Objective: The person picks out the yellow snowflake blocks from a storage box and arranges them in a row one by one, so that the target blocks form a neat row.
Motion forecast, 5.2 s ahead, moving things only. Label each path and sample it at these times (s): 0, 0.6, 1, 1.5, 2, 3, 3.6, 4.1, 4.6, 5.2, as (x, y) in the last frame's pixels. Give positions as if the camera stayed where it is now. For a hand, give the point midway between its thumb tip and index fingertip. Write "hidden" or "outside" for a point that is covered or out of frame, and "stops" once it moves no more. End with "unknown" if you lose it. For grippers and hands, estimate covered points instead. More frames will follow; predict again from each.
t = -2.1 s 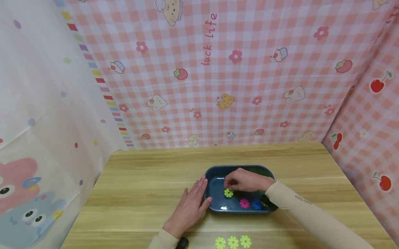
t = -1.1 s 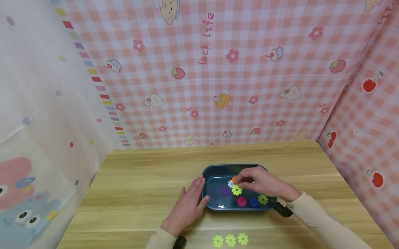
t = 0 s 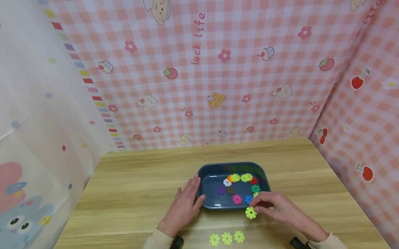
yellow snowflake block: (251, 213) (253, 233) stops
yellow snowflake block: (236, 178) (236, 178) (236, 178) (236, 178) (236, 178) hidden (228, 190) (227, 189) (228, 188) (230, 185)
yellow snowflake block: (234, 178) (234, 178) (234, 178) (234, 178) (234, 178) hidden (227, 190) stops
right hand: (248, 204) (249, 222) (249, 225) (249, 225) (250, 212) (229, 186) (225, 186) (224, 189) (225, 186) (226, 183)

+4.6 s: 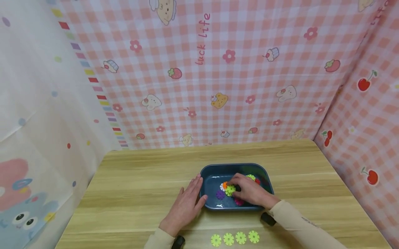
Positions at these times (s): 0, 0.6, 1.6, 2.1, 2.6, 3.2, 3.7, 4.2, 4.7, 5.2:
yellow snowflake block: (231, 189) (233, 186) (243, 194) (251, 199) (256, 205) (262, 211) (266, 219) (268, 227) (266, 232) (266, 234)
right hand: (227, 187) (229, 184) (239, 191) (245, 197) (251, 203) (255, 208) (258, 216) (260, 224) (258, 227) (259, 229)

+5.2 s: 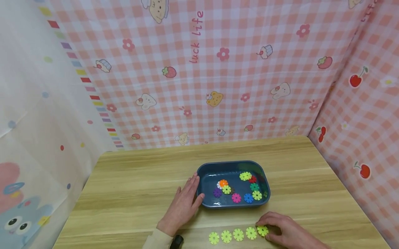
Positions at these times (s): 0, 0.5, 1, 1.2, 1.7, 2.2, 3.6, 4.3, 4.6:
right hand: (255, 226) (255, 227) (255, 215) (253, 205) (243, 185) (233, 178) (221, 179) (218, 184) (216, 183)

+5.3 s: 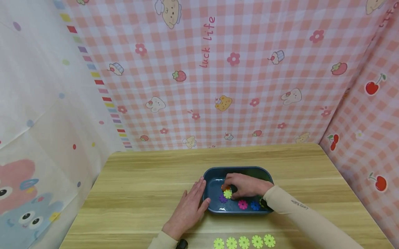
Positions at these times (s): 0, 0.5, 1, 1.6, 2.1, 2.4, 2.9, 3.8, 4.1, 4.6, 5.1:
yellow snowflake block: (228, 194) (227, 193) (228, 193) (229, 190) (233, 187) (237, 186) (242, 187) (255, 192) (260, 195) (269, 202) (276, 212)
right hand: (224, 192) (224, 191) (224, 191) (225, 185) (229, 181) (232, 181) (239, 181) (251, 185) (256, 187) (265, 194) (272, 203)

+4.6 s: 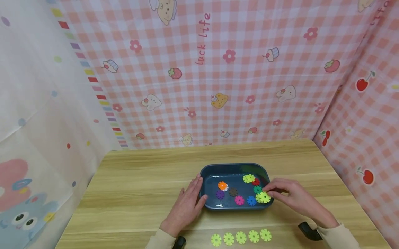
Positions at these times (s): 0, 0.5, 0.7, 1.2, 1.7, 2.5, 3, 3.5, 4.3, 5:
yellow snowflake block: (265, 198) (271, 207) (273, 213) (276, 222) (277, 227) (278, 231) stops
right hand: (261, 189) (268, 199) (269, 203) (272, 212) (272, 217) (273, 221) (275, 218) (274, 201) (263, 184) (263, 184)

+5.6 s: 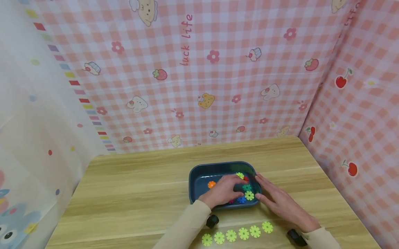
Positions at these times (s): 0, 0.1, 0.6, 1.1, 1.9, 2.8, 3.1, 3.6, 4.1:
yellow snowflake block: (249, 196) (249, 196) (249, 196) (248, 196) (242, 189) (236, 185) (229, 187) (219, 194) (206, 203)
left hand: (243, 186) (245, 187) (249, 191) (248, 195) (243, 188) (237, 183) (231, 185) (219, 192) (208, 201)

